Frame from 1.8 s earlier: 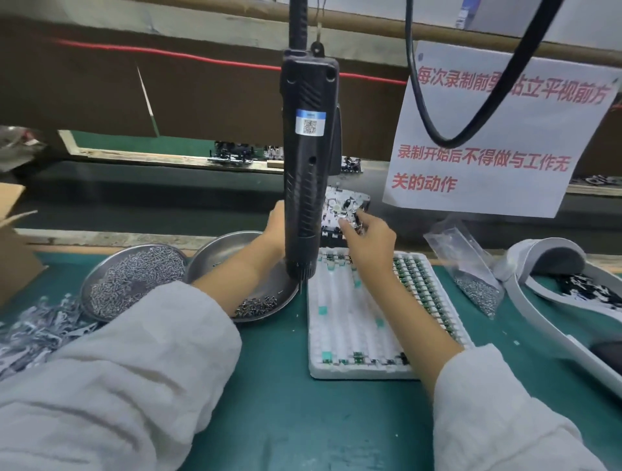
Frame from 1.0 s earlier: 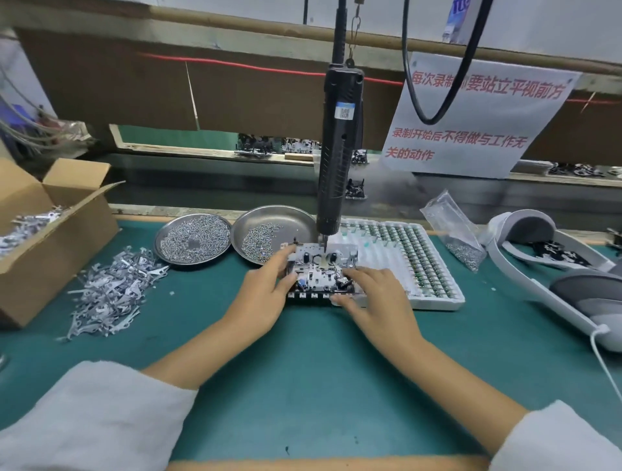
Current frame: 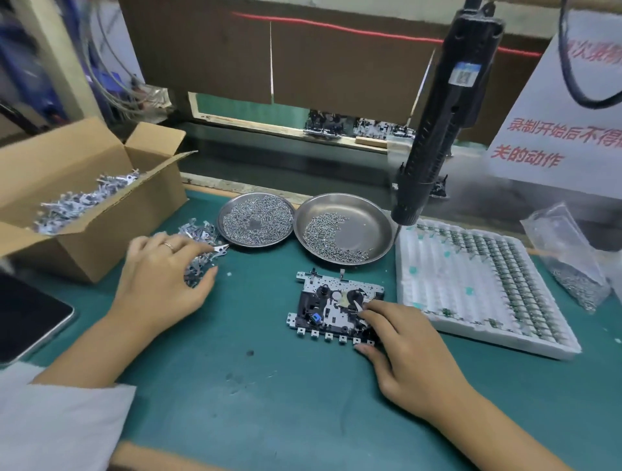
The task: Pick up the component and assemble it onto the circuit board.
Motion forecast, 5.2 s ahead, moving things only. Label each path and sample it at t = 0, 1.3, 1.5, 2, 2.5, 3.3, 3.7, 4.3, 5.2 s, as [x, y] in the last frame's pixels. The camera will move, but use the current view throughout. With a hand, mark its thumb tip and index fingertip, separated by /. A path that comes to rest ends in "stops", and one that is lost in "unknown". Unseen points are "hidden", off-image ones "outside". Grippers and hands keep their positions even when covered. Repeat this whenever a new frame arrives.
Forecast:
small flat metal lever: hidden [313, 258] [346, 275] [344, 298] [337, 313] [342, 318] stops
left hand: [214, 266]/[205, 259] [320, 260]/[328, 248] [345, 277]/[352, 268] [342, 293]/[342, 292] [342, 306]/[336, 307] [344, 311]/[343, 314] [344, 311]/[343, 313] [336, 278]/[338, 279] [268, 227]/[266, 226]
right hand: [363, 348]/[367, 316] [352, 283]/[347, 261] [356, 282]/[353, 265] [356, 299]/[347, 284] [348, 316]/[340, 306] [350, 316]/[347, 308] [353, 310]/[349, 311] [363, 295]/[356, 300] [341, 268]/[335, 258]

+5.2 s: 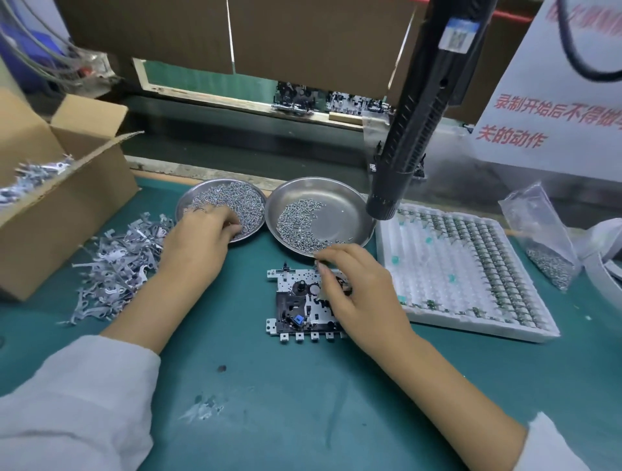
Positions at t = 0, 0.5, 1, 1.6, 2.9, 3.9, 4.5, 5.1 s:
grey and black circuit board mechanism: [315, 304] [315, 304] [315, 304] [309, 307] [336, 378] stops
left hand: [237, 220]/[235, 218] [241, 235]/[237, 231] [248, 245]/[241, 230] [282, 291]/[286, 256] [263, 286]/[260, 283] [283, 261]/[287, 255] [299, 253]/[296, 241] [324, 272]/[312, 249]
right hand: [322, 265]/[314, 253] [315, 242]/[320, 246] [319, 236]/[315, 229] [285, 284]/[288, 260] [304, 279]/[294, 278] [293, 262]/[290, 247] [320, 238]/[317, 231] [337, 269]/[327, 264]

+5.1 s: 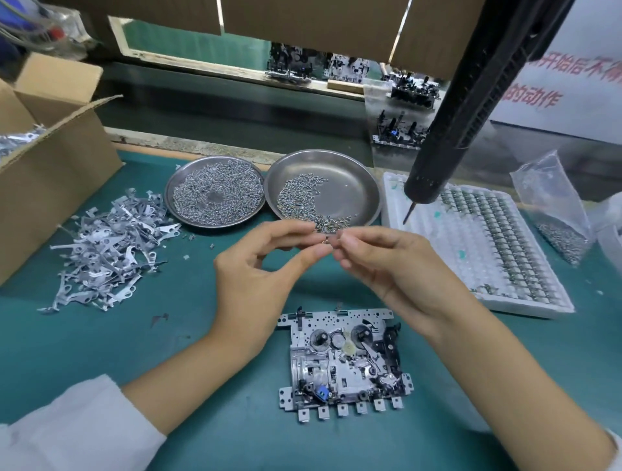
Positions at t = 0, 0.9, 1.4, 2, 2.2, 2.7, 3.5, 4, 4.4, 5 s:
small green and silver component: hidden hidden hidden [439, 283] [441, 283] [413, 261] [359, 277] [359, 274] [358, 276] [371, 272]
left hand: [330, 249]/[317, 225] [344, 270]/[333, 246] [319, 249]/[329, 227] [313, 245]/[318, 232] [317, 246]/[319, 231] [340, 267]/[344, 252] [351, 279]/[354, 265] [353, 280]/[356, 263] [357, 283]/[362, 268] [356, 426]/[357, 284]
right hand: [344, 247]/[333, 241] [356, 271]/[341, 260] [368, 253]/[356, 238] [444, 269]/[413, 231] [459, 276]/[406, 233] [420, 264]/[414, 247] [361, 291]/[359, 259] [360, 287]/[359, 270] [358, 286]/[354, 267] [373, 278]/[371, 259]

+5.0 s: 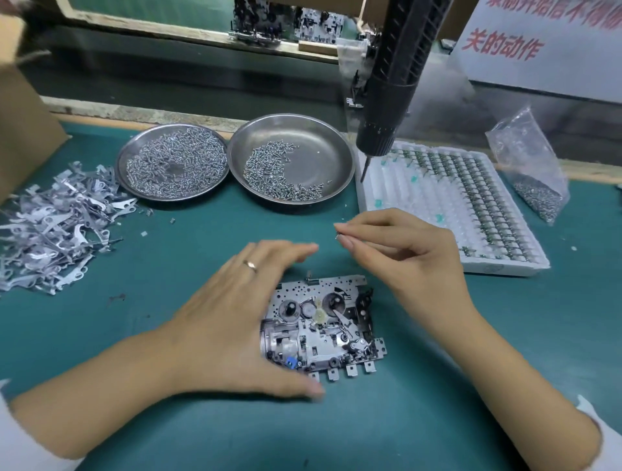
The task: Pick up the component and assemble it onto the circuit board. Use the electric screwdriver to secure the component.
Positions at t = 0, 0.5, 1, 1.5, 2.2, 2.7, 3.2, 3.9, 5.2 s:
grey and black circuit board mechanism: [317, 326] [296, 277] [298, 272] stops
black electric screwdriver: [408, 39] [408, 39] [408, 39] [408, 39] [408, 39] outside [380, 91] [383, 111] [393, 109]
small green and silver component: [339, 236] [313, 262] [296, 292] stops
left hand: [324, 393]/[324, 250] [297, 323]/[299, 222] [300, 306]/[302, 239] [299, 303]/[301, 262] [300, 301]/[305, 280] [302, 301]/[307, 279] [300, 300]/[297, 285] [300, 303]/[294, 285] [305, 299]/[305, 279]
right hand: [342, 242]/[338, 221] [320, 269]/[314, 254] [300, 292]/[293, 285] [303, 293]/[293, 283] [447, 48]/outside [323, 37]/[351, 20] [301, 123]/[323, 128] [304, 136]/[324, 142] [322, 133]/[339, 137]

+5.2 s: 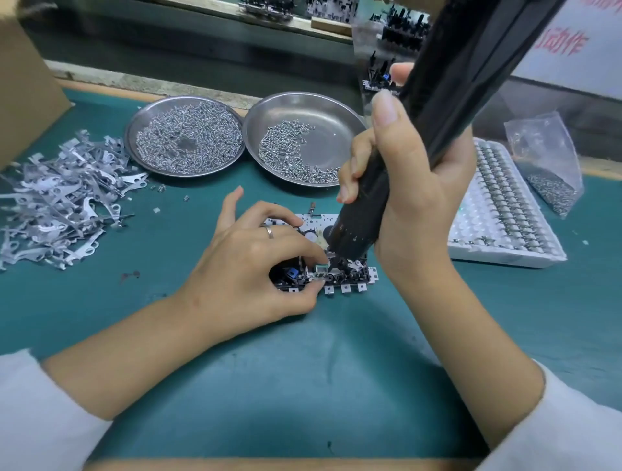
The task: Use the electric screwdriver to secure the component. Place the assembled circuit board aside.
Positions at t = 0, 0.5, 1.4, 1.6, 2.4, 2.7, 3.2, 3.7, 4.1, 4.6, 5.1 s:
grey and black circuit board mechanism: [319, 254] [319, 254] [316, 256] [316, 255] [317, 264] [319, 267] [318, 275] [320, 283] [332, 309] [369, 347] [361, 343]
black electric screwdriver: [447, 83] [425, 115] hidden hidden outside stops
small green and silver component: [322, 271] [325, 272] [327, 257] stops
left hand: [329, 283]/[326, 263] [327, 276]/[322, 261] [336, 274]/[315, 234] [337, 271]/[314, 233] [339, 276]/[310, 240] [340, 279]/[311, 242] [338, 295]/[320, 255] [304, 247]/[311, 224] [230, 169]/[258, 167] [409, 407]/[407, 361] [377, 380]/[381, 357]
right hand: [367, 106]/[384, 112] [368, 101]/[391, 116] [358, 214]/[341, 208] [360, 212]/[343, 203] [350, 216]/[333, 215] [351, 217]/[335, 219] [349, 223]/[335, 224] [324, 245]/[323, 225] [279, 370]/[291, 345] [443, 344]/[424, 317] [406, 350]/[387, 331]

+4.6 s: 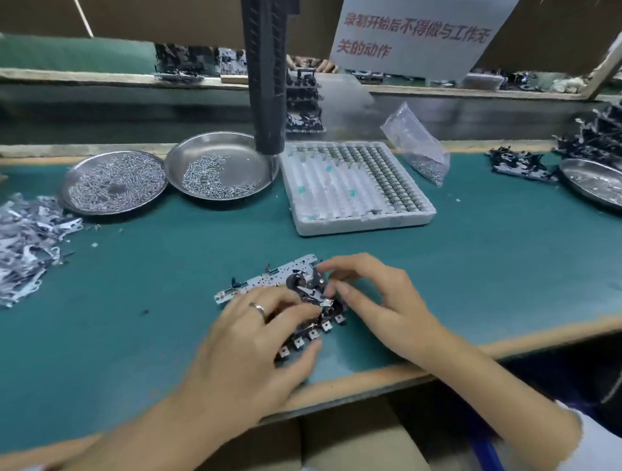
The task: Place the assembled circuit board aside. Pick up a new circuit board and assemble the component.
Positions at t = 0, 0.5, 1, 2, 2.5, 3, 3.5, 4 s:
grey and black circuit board mechanism: [287, 306] [283, 307] [287, 311] [518, 213] [518, 213] [518, 213] [518, 213] hidden
grey and black circuit board mechanism: [304, 120] [304, 120] [304, 120] [304, 120] [299, 124] [277, 77] [229, 259] [227, 248]
left hand: [315, 334]/[314, 306] [296, 327]/[297, 311] [293, 322]/[285, 290] [235, 149]/[243, 138] [294, 138]/[285, 118] [223, 79]/[222, 75] [190, 313]/[202, 256] [53, 249]/[43, 251]
right hand: [335, 284]/[314, 266] [312, 298]/[291, 285] [307, 304]/[295, 288] [295, 250]/[287, 242] [267, 218]/[256, 208] [267, 211]/[251, 181] [273, 202]/[259, 185] [231, 272]/[216, 235]

